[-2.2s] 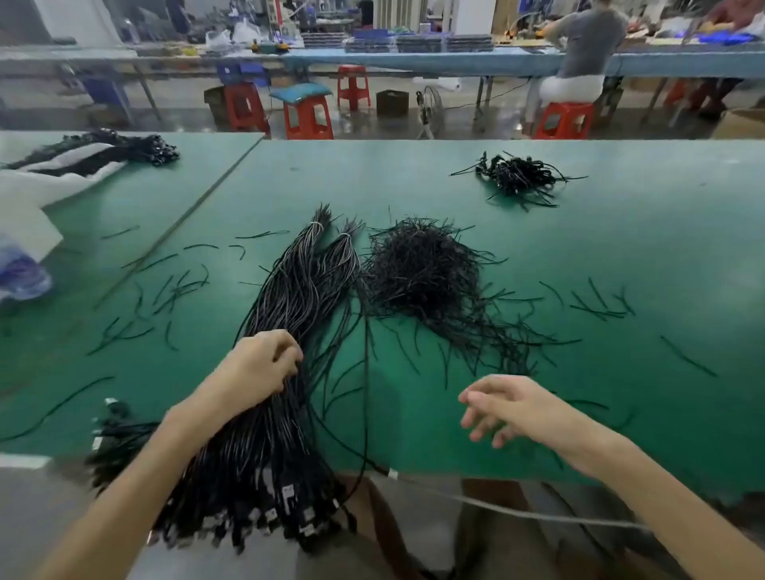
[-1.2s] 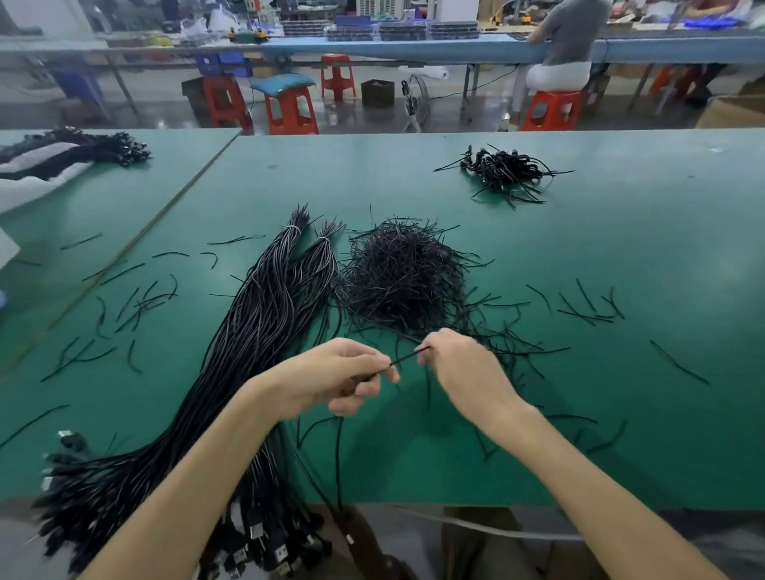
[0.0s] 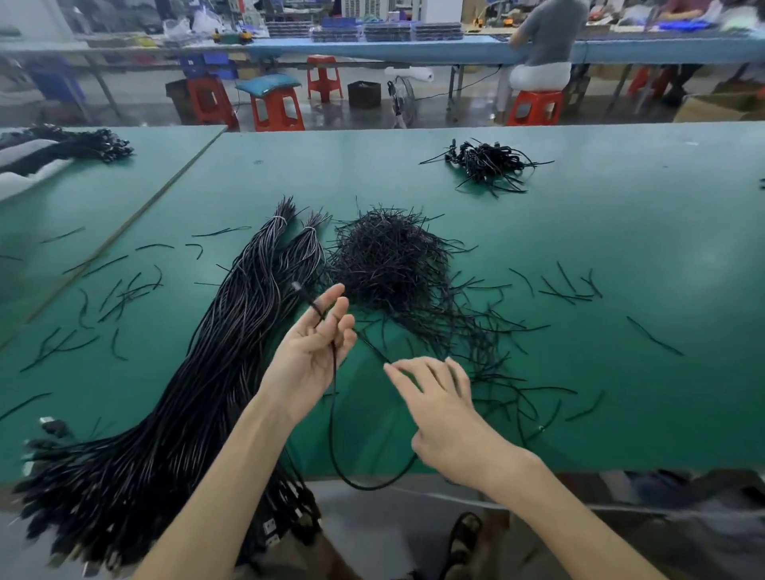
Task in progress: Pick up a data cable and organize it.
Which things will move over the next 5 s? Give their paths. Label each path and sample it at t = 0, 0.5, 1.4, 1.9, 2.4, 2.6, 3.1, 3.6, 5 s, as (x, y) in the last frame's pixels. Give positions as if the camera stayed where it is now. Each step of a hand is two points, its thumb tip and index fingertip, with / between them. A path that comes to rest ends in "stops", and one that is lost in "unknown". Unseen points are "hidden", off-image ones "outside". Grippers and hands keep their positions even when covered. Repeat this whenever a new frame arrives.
black USB data cable: (347, 401) (358, 415) (373, 352) (374, 346) (385, 359) (369, 345) (354, 350) (373, 358) (392, 383)
left hand: (338, 323)/(345, 291) (314, 294)/(335, 319) (365, 319)/(409, 322) (373, 342)/(397, 359) (393, 364)/(379, 408) (367, 331)/(398, 359) (329, 312)/(346, 327) (372, 344)/(395, 356) (394, 374)/(379, 383)
right hand: (422, 421)/(388, 356) (347, 390)/(336, 390) (381, 354)/(388, 396) (384, 324)/(402, 368) (390, 328)/(427, 362) (381, 324)/(393, 365) (380, 355)/(383, 337) (375, 381)/(371, 342) (410, 379)/(402, 378)

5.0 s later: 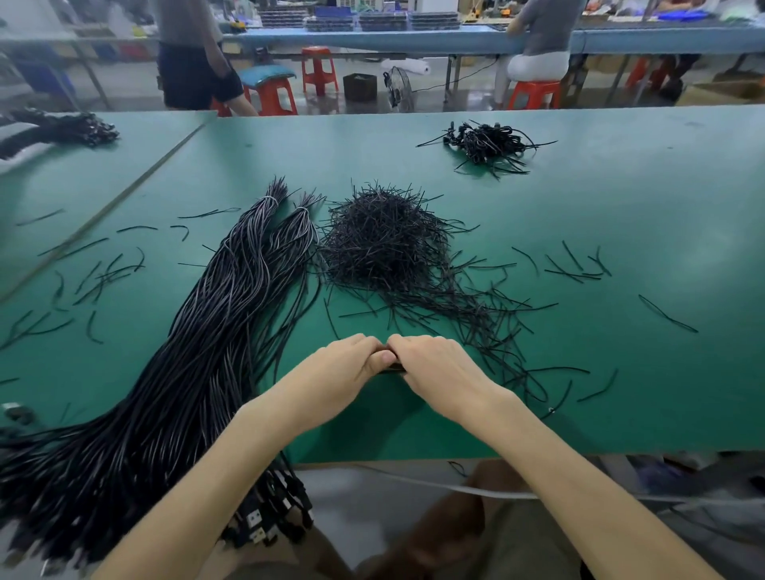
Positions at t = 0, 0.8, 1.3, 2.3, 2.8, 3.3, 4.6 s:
black USB data cable: (391, 362) (373, 367) (356, 302) (380, 303) (388, 311) (393, 322) (391, 318)
left hand: (393, 353)/(377, 365) (381, 339)/(382, 386) (344, 300)/(343, 332) (368, 302)/(364, 338) (374, 305)/(368, 343) (371, 313)/(401, 315) (392, 329)/(395, 309)
right hand: (410, 360)/(401, 359) (391, 357)/(391, 365) (389, 320)/(409, 303) (395, 317)/(390, 330) (373, 328)/(384, 309) (375, 339)/(371, 317) (403, 327)/(402, 336)

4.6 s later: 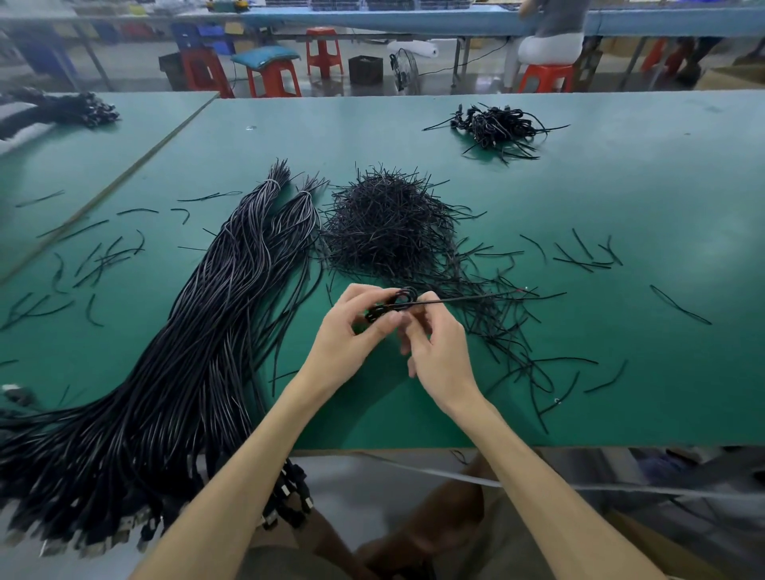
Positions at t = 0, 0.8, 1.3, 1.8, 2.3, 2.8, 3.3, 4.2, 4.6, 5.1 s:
black USB data cable: (394, 304) (374, 300) (409, 310) (398, 304) (391, 318) (391, 307) (387, 318) (390, 316) (389, 312) (382, 310)
black twist tie: (404, 312) (382, 317) (386, 318) (391, 320) (391, 319) (391, 319) (389, 321) hidden hidden (388, 321)
left hand: (395, 314)/(399, 294) (380, 310)/(384, 317) (389, 306)/(387, 333) (388, 329)/(394, 306) (370, 317)/(390, 319) (393, 322)/(394, 304) (379, 341)/(381, 335) (383, 303)/(378, 324) (382, 306)/(389, 320) (382, 316)/(387, 316)
right hand: (407, 313)/(406, 322) (386, 320)/(389, 332) (396, 317)/(397, 331) (398, 316)/(401, 327) (393, 318)/(397, 331) (398, 317)/(404, 331) (395, 321)/(401, 334) (393, 322)/(401, 336) (392, 328)/(400, 338) (393, 329)/(399, 338)

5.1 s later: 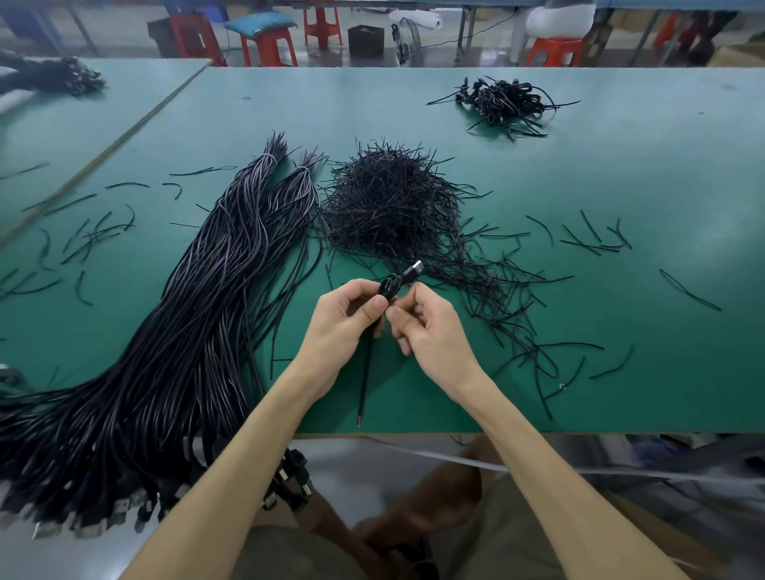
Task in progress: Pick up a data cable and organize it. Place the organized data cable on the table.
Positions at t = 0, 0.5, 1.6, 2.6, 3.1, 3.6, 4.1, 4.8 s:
black USB data cable: (387, 293) (386, 293) (405, 320) (527, 289) stops
black USB data cable: hidden hidden hidden (347, 258) (343, 329) (314, 344) (292, 365) (350, 282)
left hand: (383, 299)/(388, 299) (384, 301)/(389, 296) (300, 286)/(279, 280) (357, 293)/(360, 300) (345, 326)/(345, 355) (328, 336)/(325, 363) (314, 363)/(300, 396) (324, 281)/(362, 320)
right hand: (394, 312)/(401, 322) (398, 304)/(402, 316) (404, 288)/(393, 308) (462, 282)/(458, 230) (426, 284)/(401, 285) (339, 352)/(337, 315) (353, 318)/(341, 335) (395, 280)/(383, 298)

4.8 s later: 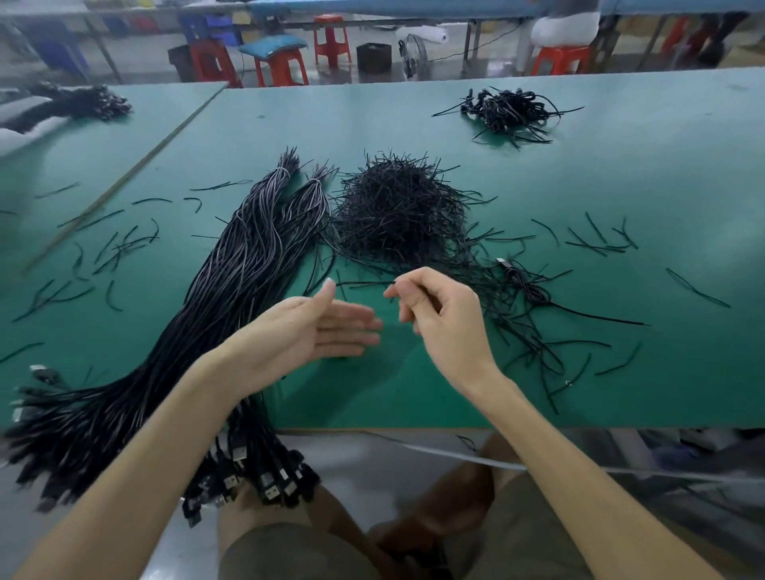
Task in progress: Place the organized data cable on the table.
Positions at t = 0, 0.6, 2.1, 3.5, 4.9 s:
black USB data cable: (359, 283) (370, 338) (356, 300) (359, 316) (380, 325)
left hand: (334, 283)/(371, 319) (380, 339)/(365, 380) (331, 250)/(317, 292) (350, 286)/(371, 305) (381, 321)/(364, 350)
right hand: (402, 281)/(390, 298) (393, 336)/(425, 360) (392, 283)/(435, 332) (360, 338)/(364, 307) (387, 317)/(380, 302)

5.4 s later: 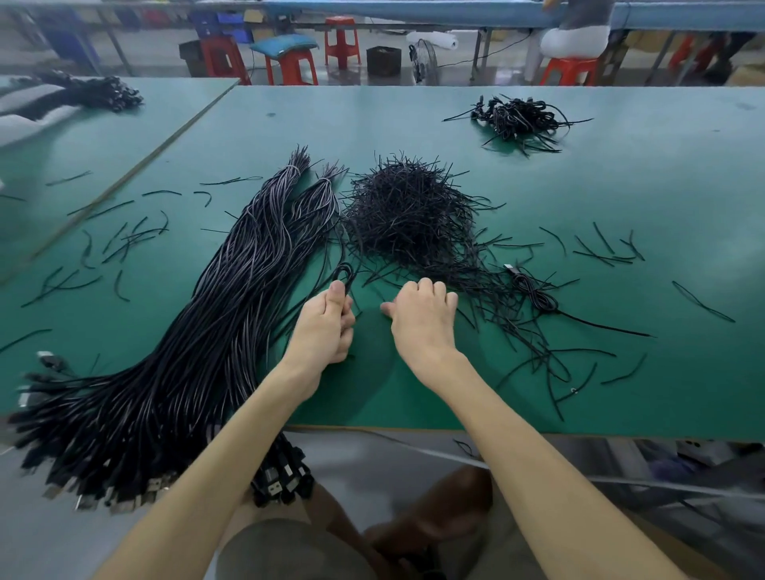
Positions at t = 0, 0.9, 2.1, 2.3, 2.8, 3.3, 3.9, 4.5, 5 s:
black USB data cable: (342, 277) (334, 278) (386, 319) (386, 335) (382, 317) (385, 321) (396, 313) (389, 322) (389, 327)
black twist tie: hidden (370, 307) hidden hidden (391, 324) (398, 324) (403, 322) stops
left hand: (338, 280)/(341, 314) (332, 281)/(340, 313) (387, 305)/(368, 341) (391, 320)/(370, 357) (383, 292)/(369, 341) (384, 296)/(387, 340) (396, 309)/(413, 309) (370, 283)/(409, 324) (405, 316)/(399, 318)
right hand: (386, 296)/(406, 295) (395, 300)/(408, 300) (381, 340)/(371, 283) (386, 350)/(375, 325) (397, 323)/(400, 330) (400, 325)/(399, 330) (401, 325)/(406, 330) (407, 322)/(417, 331) (401, 322)/(411, 335)

